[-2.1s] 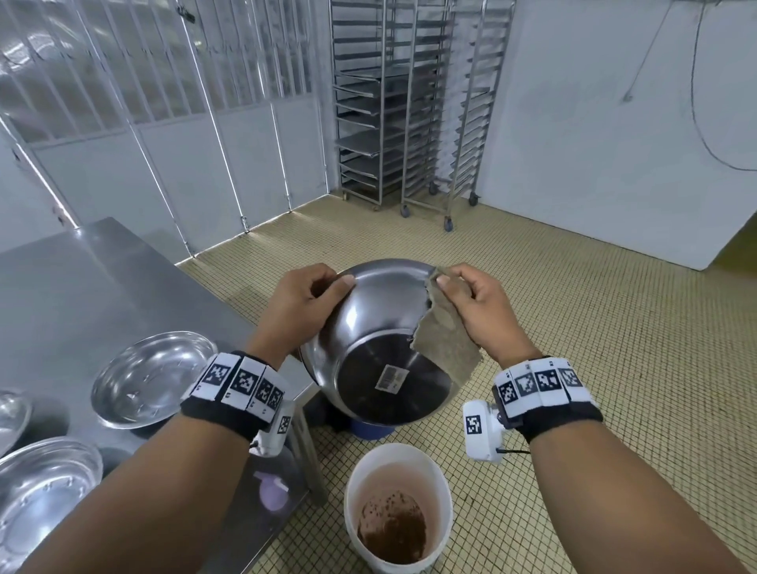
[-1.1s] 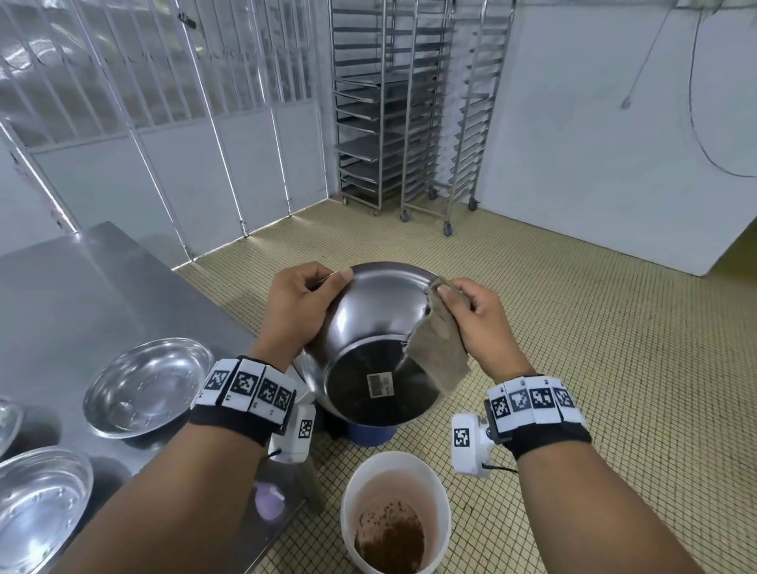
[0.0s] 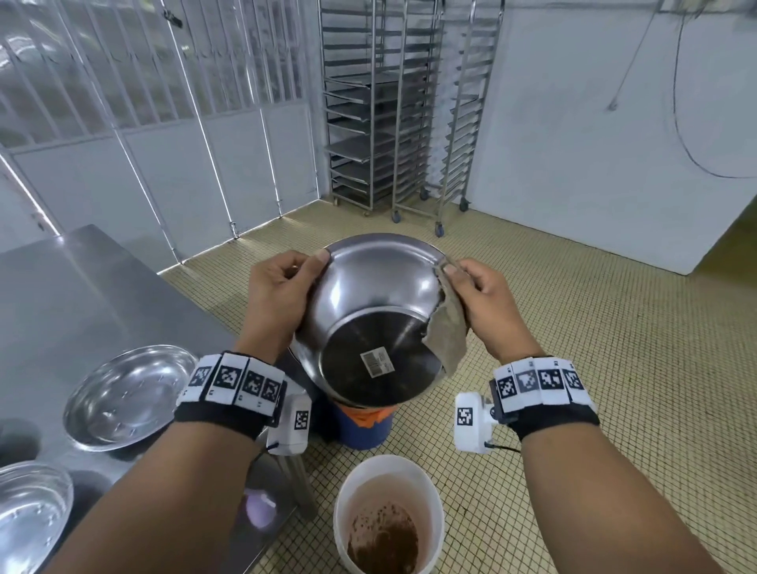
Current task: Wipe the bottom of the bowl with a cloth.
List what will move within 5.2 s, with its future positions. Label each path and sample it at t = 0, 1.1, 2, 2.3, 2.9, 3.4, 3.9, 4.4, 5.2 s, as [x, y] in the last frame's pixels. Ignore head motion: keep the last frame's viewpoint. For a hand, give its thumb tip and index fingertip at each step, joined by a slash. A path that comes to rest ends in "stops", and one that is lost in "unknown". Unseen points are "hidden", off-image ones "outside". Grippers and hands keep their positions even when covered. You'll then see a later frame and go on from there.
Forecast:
large stainless steel bowl: [376, 322] [367, 326] [376, 338] [374, 328] [369, 335] [370, 330] [368, 327] [359, 334] [367, 339]
grey-brown cloth: [446, 324] [440, 333] [436, 322] [447, 326] [441, 328] [445, 323] [448, 330] [437, 335] [426, 316]
left hand: [323, 251]/[324, 270] [326, 250]/[323, 266] [351, 263]/[348, 279] [340, 258]/[338, 273] [343, 260]/[341, 278] [330, 255]/[330, 273] [317, 252]/[318, 272] [331, 255]/[329, 273] [333, 263]/[321, 292]
right hand: [446, 263]/[439, 279] [443, 279]/[432, 293] [423, 269]/[417, 276] [437, 270]/[429, 283] [431, 272]/[423, 285] [435, 267]/[431, 288] [445, 274]/[435, 292] [430, 277]/[420, 291] [404, 263]/[400, 272]

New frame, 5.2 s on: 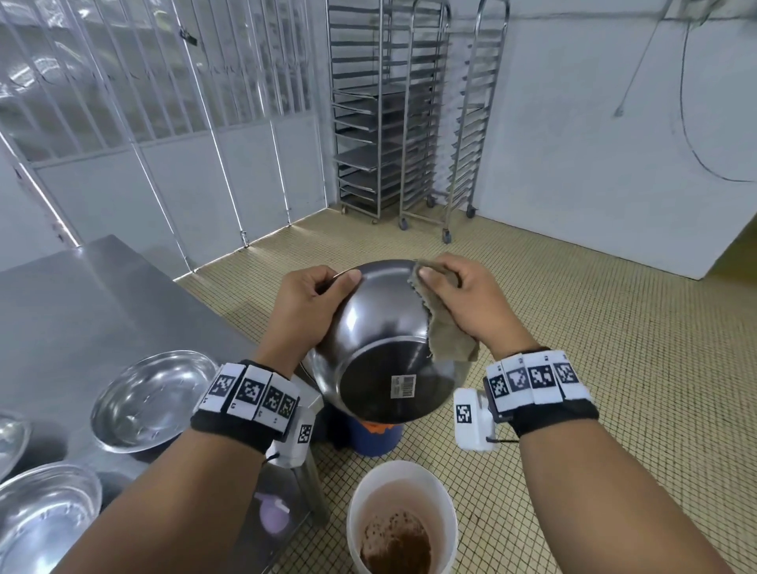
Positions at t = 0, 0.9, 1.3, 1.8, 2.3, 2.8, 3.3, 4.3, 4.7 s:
large stainless steel bowl: [387, 342] [381, 337] [383, 351] [386, 342] [389, 338] [387, 343] [382, 330] [374, 331] [361, 331]
grey-brown cloth: [444, 320] [457, 330] [439, 332] [439, 319] [440, 313] [439, 327] [452, 320] [413, 337] [386, 356]
left hand: [354, 269]/[342, 297] [333, 267]/[331, 291] [368, 274]/[362, 293] [358, 268]/[355, 289] [360, 267]/[356, 288] [376, 271]/[365, 291] [350, 258]/[342, 282] [338, 242]/[329, 294] [317, 309]/[316, 303]
right hand: [422, 268]/[418, 278] [446, 277]/[444, 298] [413, 277]/[411, 282] [414, 266]/[411, 271] [413, 263]/[411, 267] [413, 272]/[413, 279] [433, 261]/[431, 277] [408, 280]/[403, 285] [384, 321]/[371, 313]

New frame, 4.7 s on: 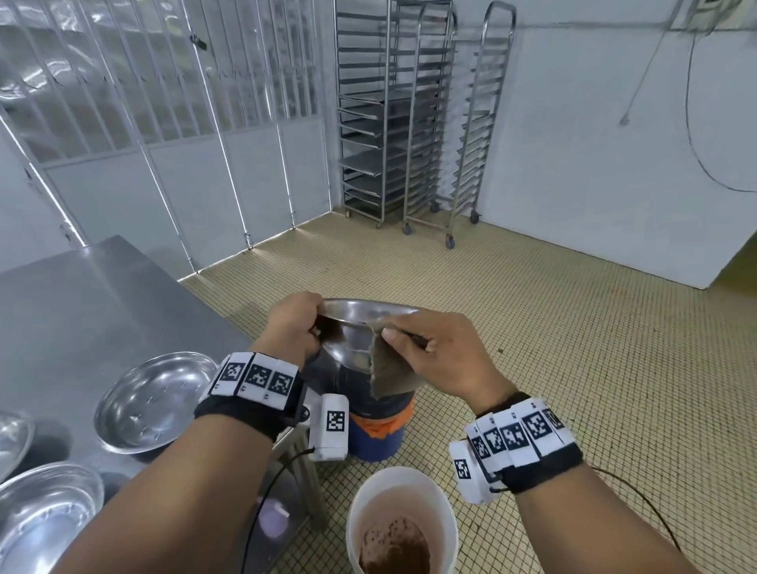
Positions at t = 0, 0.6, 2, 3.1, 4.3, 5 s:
large stainless steel bowl: [365, 336] [398, 373] [392, 343] [374, 326] [403, 386] [397, 390]
grey-brown cloth: [390, 362] [398, 307] [380, 403] [401, 412] [411, 325] [426, 335]
left hand: [322, 313]/[321, 308] [343, 326]/[349, 317] [329, 321]/[338, 297] [317, 312]/[326, 295] [350, 333]/[360, 318] [357, 319]/[344, 324]
right hand: [389, 328]/[376, 319] [409, 277]/[410, 285] [400, 405]/[370, 393] [417, 414]/[397, 407] [405, 284]/[410, 295] [423, 311]/[443, 309]

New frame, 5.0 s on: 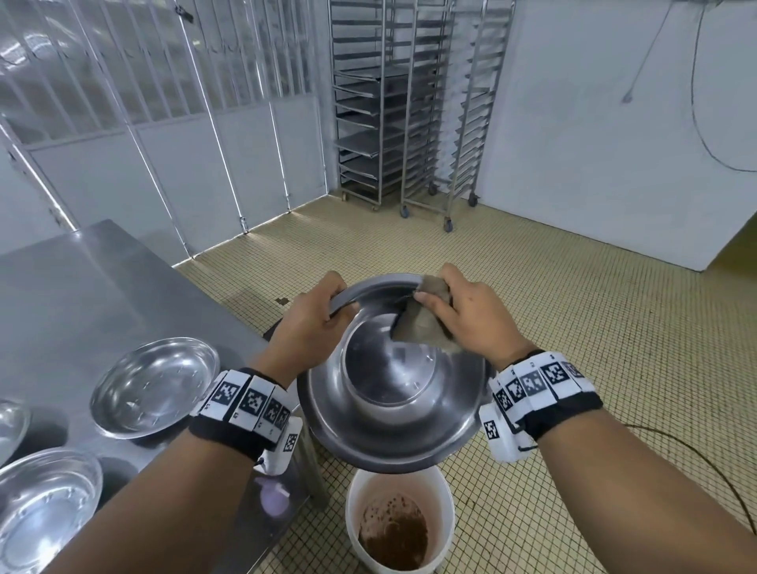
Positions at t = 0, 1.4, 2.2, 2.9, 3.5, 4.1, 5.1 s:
large stainless steel bowl: [394, 374] [389, 365] [401, 364] [388, 361] [397, 356] [395, 346] [394, 338]
grey-brown cloth: [423, 318] [440, 328] [429, 305] [431, 307] [424, 298] [449, 318] [452, 317]
left hand: [353, 303]/[340, 308] [345, 296]/[345, 303] [356, 294]/[357, 296] [357, 286]/[358, 292] [363, 283]/[363, 287] [346, 280]/[344, 288] [333, 274]/[331, 281]
right hand: [421, 294]/[441, 292] [435, 294]/[452, 303] [417, 278]/[436, 272] [418, 284]/[430, 274] [414, 275]/[430, 267] [444, 277]/[461, 287] [454, 272]/[465, 292]

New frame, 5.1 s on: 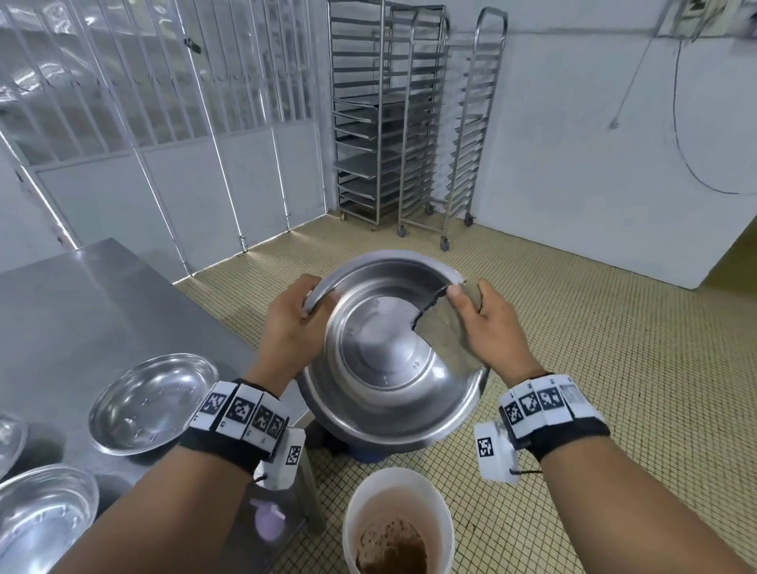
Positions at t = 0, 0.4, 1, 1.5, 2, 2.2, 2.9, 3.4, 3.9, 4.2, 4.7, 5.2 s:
large stainless steel bowl: [392, 352] [394, 361] [384, 343] [389, 354] [387, 349] [393, 352] [383, 349] [392, 365] [390, 368] [390, 370] [397, 352] [397, 339]
grey-brown cloth: [447, 331] [448, 328] [447, 335] [447, 319] [447, 324] [444, 313] [438, 312] [422, 308] [435, 317] [434, 317] [438, 303] [444, 302]
left hand: [333, 290]/[332, 297] [333, 299]/[332, 307] [314, 297]/[312, 310] [347, 284]/[350, 286] [334, 282]/[339, 280] [341, 289]/[346, 288] [334, 286]/[338, 286] [352, 298]/[354, 300] [349, 300]/[351, 291] [352, 297]/[359, 294] [346, 290]/[350, 289] [346, 280]/[351, 278]
right hand: [449, 288]/[460, 308] [434, 290]/[444, 308] [443, 292]/[452, 311] [434, 284]/[454, 299] [441, 305]/[452, 294] [439, 290]/[452, 290] [429, 296]/[439, 292] [422, 292]/[431, 288] [430, 303]/[434, 300] [428, 304]/[434, 303] [435, 288]/[445, 287] [445, 282]/[451, 282]

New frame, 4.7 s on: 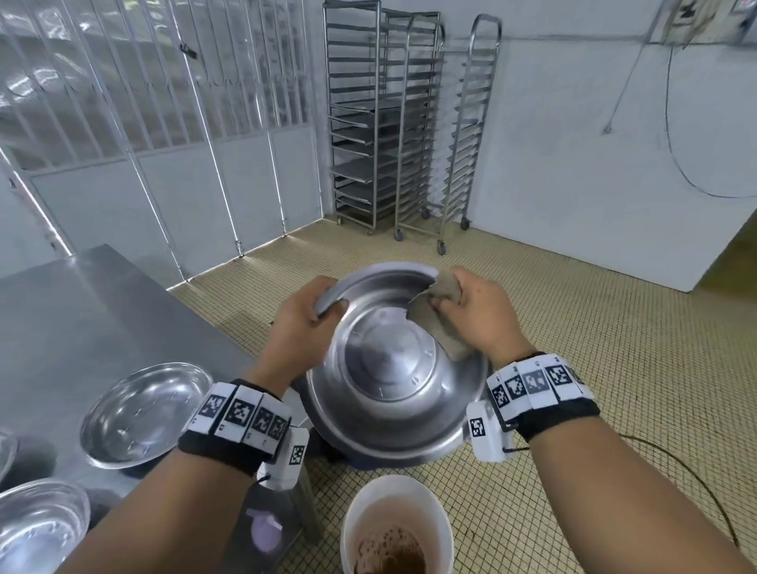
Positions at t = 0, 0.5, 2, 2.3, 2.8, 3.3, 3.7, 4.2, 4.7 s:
large stainless steel bowl: [395, 362] [395, 349] [406, 366] [391, 341] [391, 362] [396, 351] [393, 334] [401, 349] [385, 321]
grey-brown cloth: [436, 312] [442, 311] [426, 299] [450, 328] [439, 313] [451, 317] [454, 316] [438, 287] [448, 328]
left hand: [344, 300]/[347, 299] [343, 290]/[348, 288] [368, 304]/[370, 308] [332, 289]/[339, 286] [352, 299]/[362, 298] [344, 296]/[353, 296] [333, 289]/[339, 296] [347, 295]/[353, 299] [322, 290]/[330, 289]
right hand: [433, 297]/[443, 296] [443, 291]/[449, 291] [428, 291]/[435, 281] [448, 304]/[455, 306] [440, 302]/[440, 297] [449, 302]/[461, 301] [451, 294]/[459, 297] [437, 278]/[440, 266] [453, 304]/[458, 306]

